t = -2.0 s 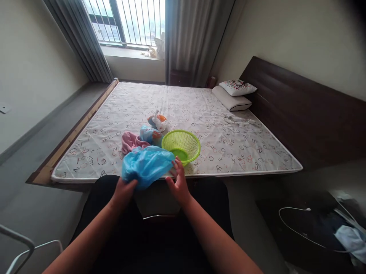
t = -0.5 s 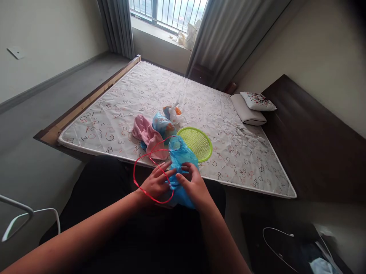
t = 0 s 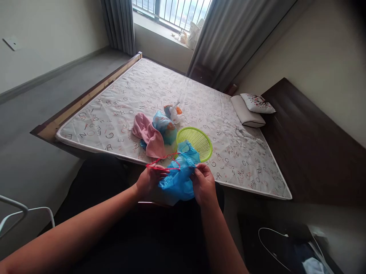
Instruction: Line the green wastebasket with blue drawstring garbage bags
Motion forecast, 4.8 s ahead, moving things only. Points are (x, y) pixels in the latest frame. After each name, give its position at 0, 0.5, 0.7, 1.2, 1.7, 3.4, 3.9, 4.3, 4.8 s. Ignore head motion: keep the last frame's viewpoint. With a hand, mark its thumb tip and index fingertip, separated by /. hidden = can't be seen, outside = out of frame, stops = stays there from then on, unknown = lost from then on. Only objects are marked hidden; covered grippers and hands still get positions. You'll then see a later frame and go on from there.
blue drawstring garbage bag: (181, 174) (172, 168) (171, 170) (173, 171) (167, 170) (172, 175) (170, 171) (156, 180) (170, 165)
left hand: (159, 165)/(165, 172) (166, 162)/(165, 162) (166, 166)/(170, 163) (169, 170)/(169, 178) (174, 188)/(171, 190) (167, 168)/(165, 155) (149, 159)/(155, 156) (159, 167)/(165, 161) (132, 154)/(139, 147)
right hand: (194, 168)/(197, 167) (176, 175)/(179, 172) (178, 168)/(177, 170) (182, 163)/(180, 168) (180, 164)/(175, 170) (189, 175)/(184, 173) (216, 170)/(213, 166) (180, 173)/(178, 163) (214, 159)/(217, 158)

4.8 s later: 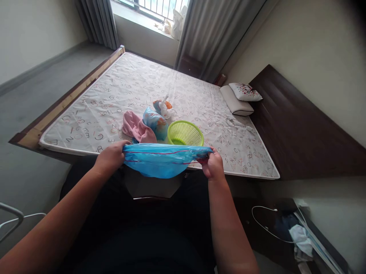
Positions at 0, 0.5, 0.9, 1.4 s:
blue drawstring garbage bag: (162, 159) (169, 165) (164, 165) (165, 152)
left hand: (123, 153)/(130, 145) (162, 158)/(167, 143) (138, 146)/(142, 139) (128, 145)/(129, 140)
right hand: (204, 149)/(207, 148) (180, 152)/(182, 149) (189, 163)/(188, 162) (197, 152)/(199, 150)

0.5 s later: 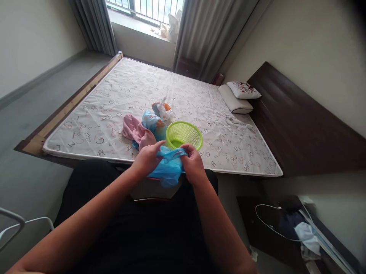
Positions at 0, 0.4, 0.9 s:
blue drawstring garbage bag: (168, 165) (163, 165) (164, 153)
left hand: (161, 158)/(165, 144) (137, 148)/(141, 141) (127, 147)/(128, 142)
right hand: (177, 152)/(179, 149) (188, 162)/(187, 162) (195, 152)/(198, 149)

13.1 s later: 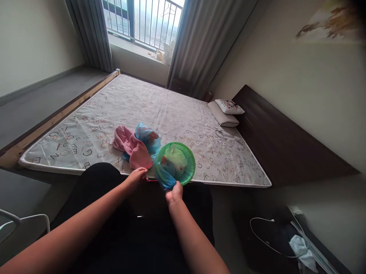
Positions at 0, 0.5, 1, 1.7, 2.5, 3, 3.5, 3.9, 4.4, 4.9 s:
blue drawstring garbage bag: (172, 167) (164, 163) (158, 165) (159, 164) (161, 169) (152, 159) (160, 157) (166, 164) (165, 163) (157, 168)
green plastic wastebasket: (175, 164) (166, 158) (161, 162) (162, 162) (168, 168) (148, 163) stops
left hand: (152, 170)/(146, 172) (159, 175)/(153, 159) (146, 169)/(141, 157) (139, 163)/(142, 159) (149, 168)/(147, 158) (165, 165)/(170, 159) (150, 138)/(148, 128) (147, 127)/(149, 119) (151, 115)/(160, 120) (171, 147)/(165, 164)

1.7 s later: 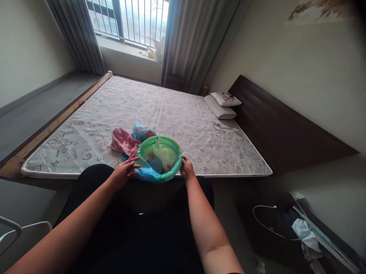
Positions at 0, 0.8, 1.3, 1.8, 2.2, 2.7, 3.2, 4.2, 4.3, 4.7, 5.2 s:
blue drawstring garbage bag: (157, 162) (160, 166) (150, 158) (157, 154) (164, 161) (161, 159) (153, 165) (150, 169) (151, 168) (153, 162) (137, 160)
green plastic wastebasket: (160, 159) (165, 164) (146, 160) stops
left hand: (137, 162)/(141, 158) (148, 166)/(145, 157) (163, 162)/(168, 156) (145, 137)/(143, 127) (141, 126)/(143, 118) (142, 113)/(153, 117) (164, 143)/(161, 160) (149, 157)/(161, 155) (154, 157)/(161, 159) (158, 144)/(162, 137) unknown
right hand: (180, 158)/(182, 158) (182, 152)/(185, 156) (167, 157)/(167, 151) (188, 145)/(192, 140) (191, 133)/(193, 127) (190, 139)/(191, 135) (169, 156)/(163, 151) (181, 136)/(186, 140) (182, 136)/(189, 138) (179, 138)/(182, 136) (160, 150)/(157, 145)

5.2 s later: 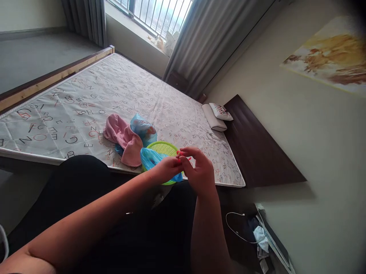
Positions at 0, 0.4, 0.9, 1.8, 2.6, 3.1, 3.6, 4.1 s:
blue drawstring garbage bag: (156, 161) (161, 169) (158, 168) (161, 169) (158, 173) (160, 171) stops
right hand: (181, 156)/(180, 150) (184, 159)/(184, 157) (172, 171)/(173, 172) (177, 162)/(177, 167) (168, 167)/(167, 166) (165, 166)/(166, 164) (171, 160)/(172, 162) (171, 158)/(171, 156)

